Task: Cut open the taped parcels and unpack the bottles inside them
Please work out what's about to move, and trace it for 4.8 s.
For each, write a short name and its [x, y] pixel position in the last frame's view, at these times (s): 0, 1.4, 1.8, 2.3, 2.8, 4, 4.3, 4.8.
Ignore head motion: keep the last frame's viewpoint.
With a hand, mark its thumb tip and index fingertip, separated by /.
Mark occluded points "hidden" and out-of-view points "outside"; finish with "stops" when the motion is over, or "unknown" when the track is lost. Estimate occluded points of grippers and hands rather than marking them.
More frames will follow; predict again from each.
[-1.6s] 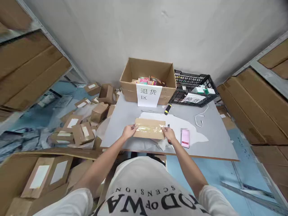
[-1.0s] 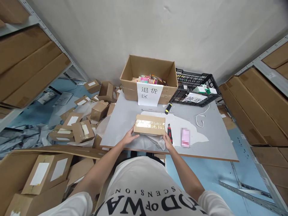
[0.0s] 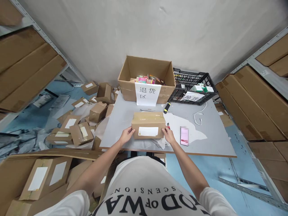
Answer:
red and black utility knife: [168, 126] [168, 126] [168, 126] [168, 126] [168, 126] [165, 113] [141, 121] [136, 118]
left hand: [135, 130]/[136, 126] [136, 137]/[136, 130] [137, 133]/[137, 130] [136, 124]/[136, 123] [138, 124]/[137, 121] [147, 139]/[146, 128] stops

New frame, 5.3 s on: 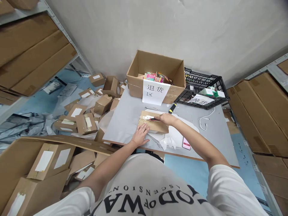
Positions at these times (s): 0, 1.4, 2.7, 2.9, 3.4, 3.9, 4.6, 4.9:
red and black utility knife: [156, 119] [176, 129] [176, 140] [176, 140] [178, 138] [176, 124] [175, 122] [173, 111]
left hand: [149, 140]/[150, 127] [154, 131]/[152, 116] [154, 130]/[151, 116] [154, 130]/[151, 115] [154, 131]/[151, 116] [144, 121]/[138, 115] [134, 122]/[141, 122] [139, 135]/[144, 132]
right hand: [159, 121]/[154, 118] [177, 133]/[178, 127] [179, 144]/[177, 137] [178, 145]/[177, 137] [179, 143]/[179, 136] [173, 129]/[174, 126] [174, 126]/[172, 125] [173, 113]/[172, 113]

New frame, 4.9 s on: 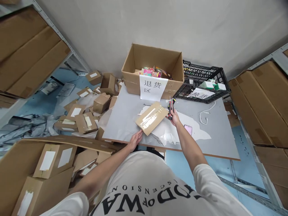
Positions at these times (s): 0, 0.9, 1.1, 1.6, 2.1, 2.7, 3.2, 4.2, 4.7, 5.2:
red and black utility knife: [171, 107] [169, 119] [166, 119] [163, 112] [150, 100] [161, 98] [172, 125] [172, 126] [172, 133] [175, 128]
left hand: [137, 133]/[143, 130] [132, 111]/[140, 114] [138, 108]/[146, 114] [135, 114]/[144, 117] [138, 124]/[148, 123] [151, 129]/[153, 130] [147, 124]/[142, 109] [148, 125]/[141, 108] stops
right hand: [171, 110]/[170, 109] [167, 121]/[167, 121] [164, 123]/[163, 122] [163, 114]/[162, 114] [151, 104]/[151, 104] [160, 104]/[161, 103] [171, 130]/[170, 128] [173, 132]/[172, 130] [174, 139]/[172, 137] [175, 134]/[176, 129]

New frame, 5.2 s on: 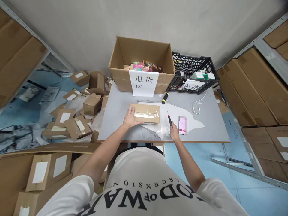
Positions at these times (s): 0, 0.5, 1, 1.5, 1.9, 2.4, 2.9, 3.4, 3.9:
red and black utility knife: [170, 121] [162, 118] [162, 117] [160, 124] stops
left hand: [143, 122]/[134, 107] [143, 123]/[134, 107] [141, 123]/[135, 109] [143, 130]/[142, 117] [143, 131]/[141, 117] [143, 131]/[142, 117] [130, 125]/[132, 108] [130, 123]/[132, 108] [127, 122]/[133, 108]
right hand: [171, 126]/[172, 121] [161, 123]/[164, 119] [161, 121]/[165, 116] [148, 114]/[147, 106] [150, 108]/[148, 107] [152, 101]/[154, 97] [149, 122]/[147, 113] [149, 121]/[148, 116] [148, 133]/[146, 124]

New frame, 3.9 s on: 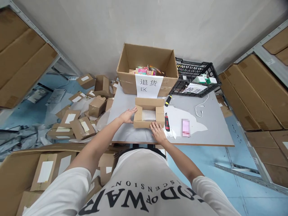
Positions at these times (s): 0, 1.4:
left hand: [132, 123]/[138, 109] [148, 120]/[143, 108]
right hand: [153, 134]/[150, 126] [154, 117]/[156, 107]

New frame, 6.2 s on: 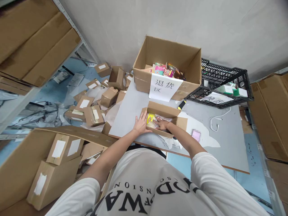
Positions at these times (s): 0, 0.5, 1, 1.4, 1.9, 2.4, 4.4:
white foam wrapping sleeve: [157, 123] [159, 123] [161, 123] [163, 120] [168, 127] [165, 121] [119, 119]
yellow illustrated book: [151, 119] [151, 116] [152, 114] [162, 114] [178, 118] [165, 123] [172, 124]
left hand: [152, 132]/[149, 115] [152, 131]/[148, 116] [152, 131]/[148, 115] [152, 130]/[148, 115] [151, 127]/[149, 114] [156, 130]/[159, 117] [119, 124]/[114, 119]

